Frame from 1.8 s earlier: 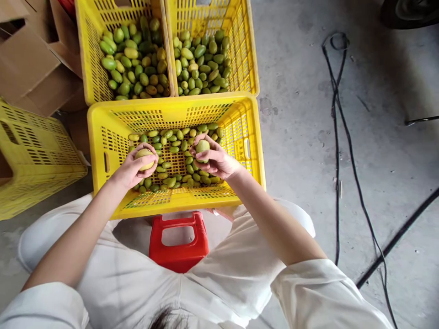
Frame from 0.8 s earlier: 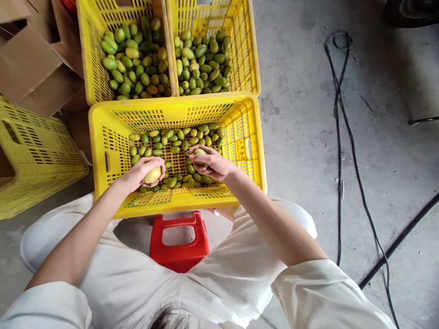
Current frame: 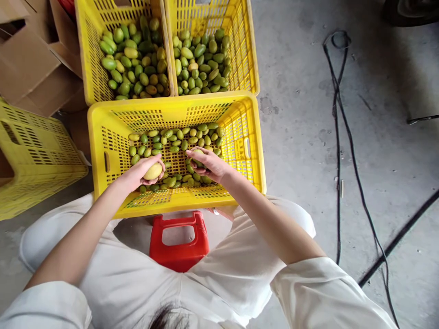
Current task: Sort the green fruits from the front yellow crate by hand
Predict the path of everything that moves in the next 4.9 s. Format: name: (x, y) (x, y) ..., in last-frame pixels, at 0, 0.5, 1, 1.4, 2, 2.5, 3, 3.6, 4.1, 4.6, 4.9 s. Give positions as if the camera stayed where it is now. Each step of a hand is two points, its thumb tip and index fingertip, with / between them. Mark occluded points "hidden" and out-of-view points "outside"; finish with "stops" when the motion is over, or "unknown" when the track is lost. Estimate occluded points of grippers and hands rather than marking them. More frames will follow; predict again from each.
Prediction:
pale yellow mango: (153, 171) (151, 161) (142, 153) (155, 168) (155, 158) (143, 157) (144, 157) (150, 156) (150, 166) (147, 155) (151, 167)
olive-green mango: (198, 157) (201, 147) (193, 152) (194, 165) (197, 151) (206, 151) (205, 149) (203, 148) (203, 156) (205, 148) (199, 159)
left hand: (167, 158)/(162, 169) (160, 154)/(155, 151) (140, 144)/(144, 145) (170, 169)/(164, 165) (159, 151)/(158, 152) (157, 157)/(149, 151) (159, 160)/(152, 152) (155, 153)/(152, 148) (160, 157)/(152, 158) (162, 153)/(153, 151) (163, 157)/(157, 162)
right hand: (183, 153)/(191, 156) (192, 148)/(199, 139) (194, 139)/(189, 142) (179, 162)/(187, 161) (191, 148)/(196, 143) (198, 133)/(201, 143) unknown

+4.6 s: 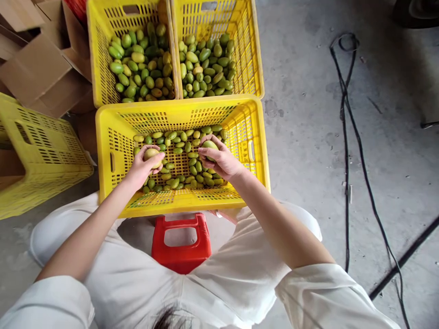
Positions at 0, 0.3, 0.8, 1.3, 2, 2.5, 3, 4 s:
pale yellow mango: (152, 156) (155, 168) (158, 166) (153, 156) (154, 159) (147, 167) (147, 165) (151, 167)
olive-green mango: (209, 150) (203, 161) (205, 154) (210, 144) (203, 151) (208, 166) (205, 161) (204, 165)
left hand: (166, 154)/(158, 152) (167, 158)/(161, 163) (173, 171)/(168, 166) (158, 146)/(158, 151) (159, 149)/(157, 152) (151, 146)/(155, 159) (162, 158)/(155, 157) (162, 152)/(155, 160)
right hand: (195, 151)/(203, 145) (193, 142)/(193, 156) (194, 150)/(201, 149) (205, 137)/(208, 132) (200, 140)/(202, 142) (197, 139)/(200, 156) (191, 147)/(201, 150) (189, 151)/(192, 156)

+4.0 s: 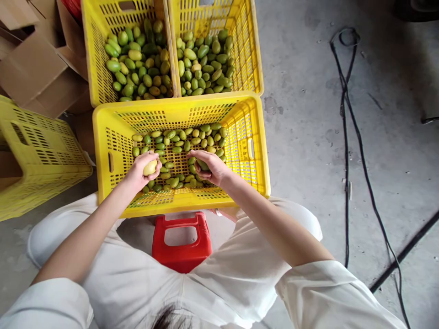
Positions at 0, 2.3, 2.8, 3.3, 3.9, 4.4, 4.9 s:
pale yellow mango: (150, 166) (125, 72) stops
bright green mango: hidden hidden hidden (157, 183) (164, 196) (166, 195) (163, 188)
left hand: (160, 151)/(153, 159) (157, 176)/(156, 175) (169, 191)/(168, 186) (162, 184)/(161, 184) (168, 190)/(168, 192) (171, 191)/(169, 188) (168, 188)/(161, 179)
right hand: (187, 150)/(191, 155) (194, 185)/(193, 188) (192, 188)/(191, 191) (213, 171)/(211, 173) (205, 177)/(205, 173) (199, 167)/(191, 161) (192, 164)/(188, 160)

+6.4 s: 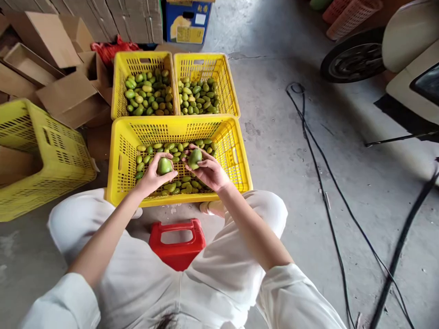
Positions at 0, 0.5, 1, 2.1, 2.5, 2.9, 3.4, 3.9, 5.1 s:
bright green mango: (165, 166) (160, 170) (159, 167) (163, 165) (155, 171) (160, 161) (155, 168) (155, 174) hidden
oval green mango: (195, 158) (200, 167) (203, 168) (197, 158) (203, 168) (196, 158) (203, 166) (204, 165) (213, 166)
left hand: (177, 174)/(171, 159) (169, 165)/(164, 163) (163, 157)/(164, 160) (161, 156)/(162, 158) (163, 159)/(156, 160) (156, 153)/(158, 150) (158, 153)/(157, 158) (163, 160)/(158, 161) (143, 171)/(142, 162)
right hand: (196, 162)/(193, 149) (196, 150)/(194, 161) (196, 156)/(202, 156) (201, 148)/(198, 149) (194, 157)/(201, 158) (200, 150)/(198, 149) (195, 151)/(200, 156) (200, 154)/(206, 155) (209, 152)/(209, 161)

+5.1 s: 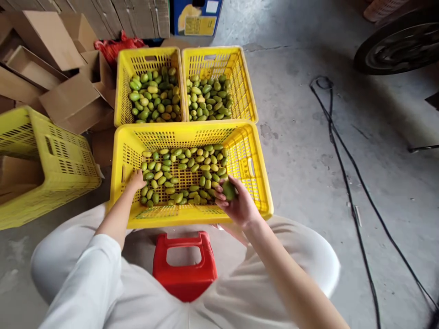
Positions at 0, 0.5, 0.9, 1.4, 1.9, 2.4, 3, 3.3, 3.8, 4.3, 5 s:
oval green mango: (229, 190) (230, 187) (228, 187) (222, 188) (211, 181) (220, 189) (221, 186) (209, 181) (213, 180) (215, 190) (220, 187)
bright green mango: hidden hidden (161, 194) (160, 195) (160, 194) (167, 185) (158, 188) (162, 187) (164, 181) (161, 192) (153, 199)
left hand: (148, 181)/(147, 170) (159, 184)/(155, 178) (167, 195)/(163, 190) (167, 181)/(167, 189) (160, 182)/(157, 178) (164, 178)/(166, 173) (162, 174)/(165, 177) (168, 181)/(164, 175) (159, 175)/(165, 168) (175, 188)/(166, 181) (168, 189)/(159, 184)
right hand: (224, 173)/(223, 183) (225, 175)/(225, 182) (222, 174)/(223, 180) (214, 180)/(219, 176) (215, 181)/(216, 174) (220, 171)/(211, 173) (218, 173)/(214, 172) (213, 178)/(210, 167) (218, 173)/(213, 168) (206, 187)/(208, 180) (214, 180)/(216, 173)

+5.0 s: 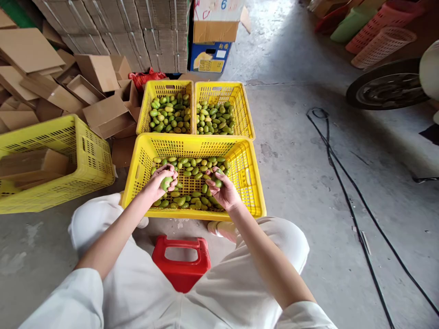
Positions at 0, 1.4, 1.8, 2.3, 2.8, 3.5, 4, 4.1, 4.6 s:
bright green mango: (166, 182) (156, 176) (163, 171) (161, 180) (166, 176) (170, 172) (164, 174) (167, 173) (158, 176)
left hand: (178, 174)/(171, 173) (161, 167)/(160, 166) (160, 164)/(165, 163) (171, 174)/(168, 172) (172, 170)/(171, 170) (170, 167)/(170, 165) (164, 162)/(166, 166) (165, 165)/(169, 164) (165, 164)/(164, 170)
right hand: (213, 174)/(215, 172) (212, 177)/(217, 172) (218, 168)/(212, 161) (213, 172)/(218, 174) (212, 173)/(214, 170) (213, 173)/(218, 165) (220, 168)/(217, 168) (219, 171)/(215, 165) (220, 167)/(223, 172)

